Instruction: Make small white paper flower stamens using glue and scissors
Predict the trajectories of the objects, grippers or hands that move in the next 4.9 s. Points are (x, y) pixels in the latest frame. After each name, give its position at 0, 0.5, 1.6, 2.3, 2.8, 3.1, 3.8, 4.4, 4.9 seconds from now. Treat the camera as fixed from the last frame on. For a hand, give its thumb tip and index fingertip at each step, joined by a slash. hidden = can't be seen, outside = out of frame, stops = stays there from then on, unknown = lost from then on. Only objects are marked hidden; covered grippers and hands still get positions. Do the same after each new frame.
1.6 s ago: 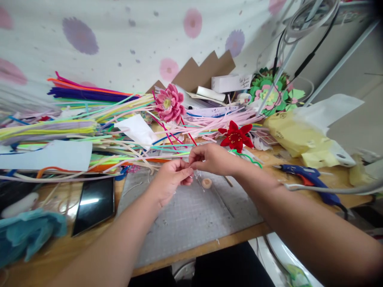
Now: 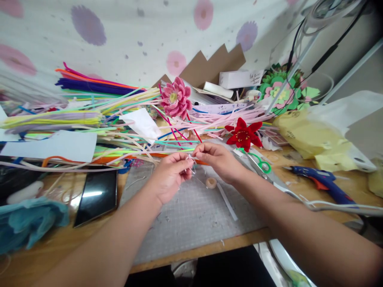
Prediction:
small beige tape roll: (211, 183) (211, 183) (211, 183) (211, 183) (211, 183) (211, 183) (211, 183) (210, 185) (202, 172)
bunch of pink-tipped white stamens: (191, 162) (176, 158) (187, 164) (193, 163) (186, 161) (187, 158) (192, 165) (190, 168) (184, 160)
left hand: (197, 161)/(191, 162) (178, 149)/(176, 151) (190, 154)/(194, 159) (199, 163)/(195, 169) (194, 159)/(193, 160) (193, 162)/(194, 158) (199, 162)/(199, 167) (196, 161)/(200, 163) (196, 161)/(193, 160)
right hand: (196, 154)/(196, 158) (195, 173)/(196, 176) (198, 154)/(190, 149) (197, 160)/(198, 157) (194, 162)/(191, 159) (194, 166)/(193, 158) (199, 151)/(198, 152) (210, 187)/(210, 183) (201, 176)/(204, 175)

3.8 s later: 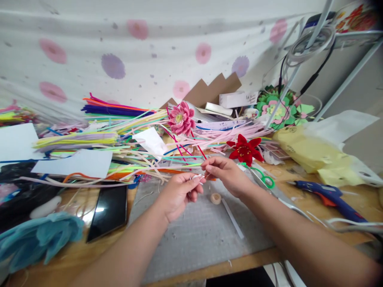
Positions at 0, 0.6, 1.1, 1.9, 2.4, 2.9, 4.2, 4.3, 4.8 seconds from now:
small beige tape roll: (215, 199) (216, 200) (208, 187) (182, 186) (110, 201) (105, 201) (154, 194) stops
bunch of pink-tipped white stamens: (198, 179) (195, 182) (190, 175) (167, 174) (104, 187) (100, 187) (153, 184) (153, 185) (149, 194)
left hand: (204, 177)/(205, 182) (202, 176)/(205, 177) (201, 176)/(199, 175) (179, 176)/(177, 174) (121, 191)/(116, 188) (117, 190)/(113, 188) (153, 190)/(156, 186) (151, 189)/(158, 185) (144, 187)/(146, 191)
right hand: (204, 166)/(203, 167) (215, 202)/(216, 198) (207, 190)/(209, 190) (183, 190)/(188, 192) (176, 199)/(174, 196) (167, 200)/(163, 202) (182, 187)/(181, 191) (195, 183)/(195, 185) (210, 219)/(211, 220)

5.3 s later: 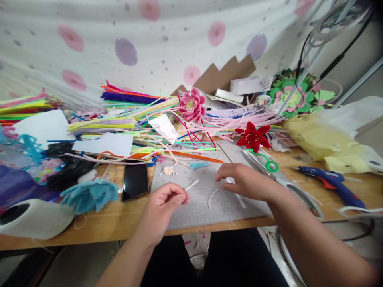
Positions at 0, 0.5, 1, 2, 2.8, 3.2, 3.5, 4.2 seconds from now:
black smartphone: (136, 181) (136, 181) (136, 181) (134, 180) (134, 200) (133, 200) (130, 205) (130, 205)
left hand: (185, 194)/(185, 197) (199, 212)/(201, 212) (203, 253)/(206, 255) (145, 178)/(143, 170) (144, 190)/(143, 183) (145, 191)/(143, 184) (111, 216)/(118, 207) (118, 217)/(125, 200)
right hand: (223, 186)/(217, 186) (204, 217)/(196, 215) (207, 260)/(210, 273) outside (182, 271)/(185, 277) (182, 262)/(186, 268) stops

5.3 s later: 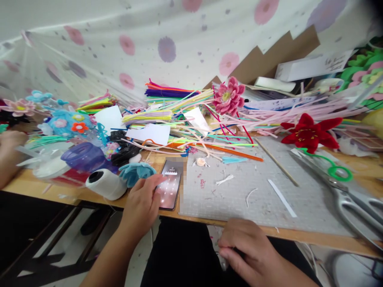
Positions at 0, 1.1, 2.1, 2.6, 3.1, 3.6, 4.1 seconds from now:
left hand: (159, 189)/(163, 177) (169, 190)/(174, 179) (234, 259)/(247, 262) (241, 255)/(249, 263) (230, 260)/(236, 277) (166, 206)/(171, 196) (158, 192)/(161, 183)
right hand: (222, 249)/(224, 258) (223, 249)/(225, 259) (244, 259)/(249, 270) (254, 276)/(252, 274) (239, 268)/(246, 274) (223, 250)/(229, 264) (224, 246)/(227, 261)

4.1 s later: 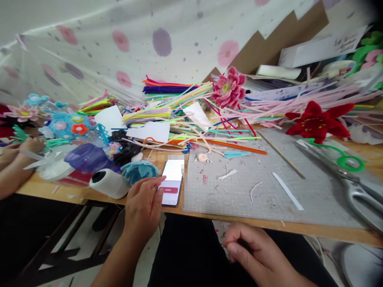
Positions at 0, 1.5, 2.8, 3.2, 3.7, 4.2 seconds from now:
left hand: (160, 189)/(163, 180) (165, 171)/(165, 168) (226, 257)/(225, 254) outside (256, 278)/outside (237, 271)/outside
right hand: (228, 241)/(231, 255) (222, 247)/(228, 251) (234, 252)/(236, 257) (259, 284)/(267, 276) (260, 273)/outside (251, 277)/outside

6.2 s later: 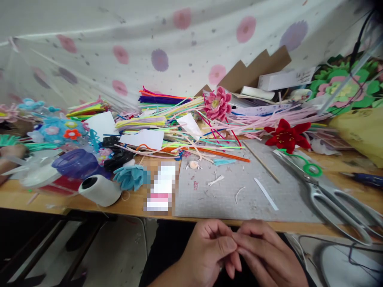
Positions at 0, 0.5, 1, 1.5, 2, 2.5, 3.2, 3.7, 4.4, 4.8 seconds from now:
left hand: (235, 239)/(233, 244) (234, 242)/(234, 257) (231, 235)/(231, 243) (233, 234)/(234, 248) (235, 234)/(240, 238) (235, 232)/(244, 244) (229, 227)/(238, 228) (235, 235)/(243, 233) (227, 225)/(240, 226) (230, 229)/(243, 223)

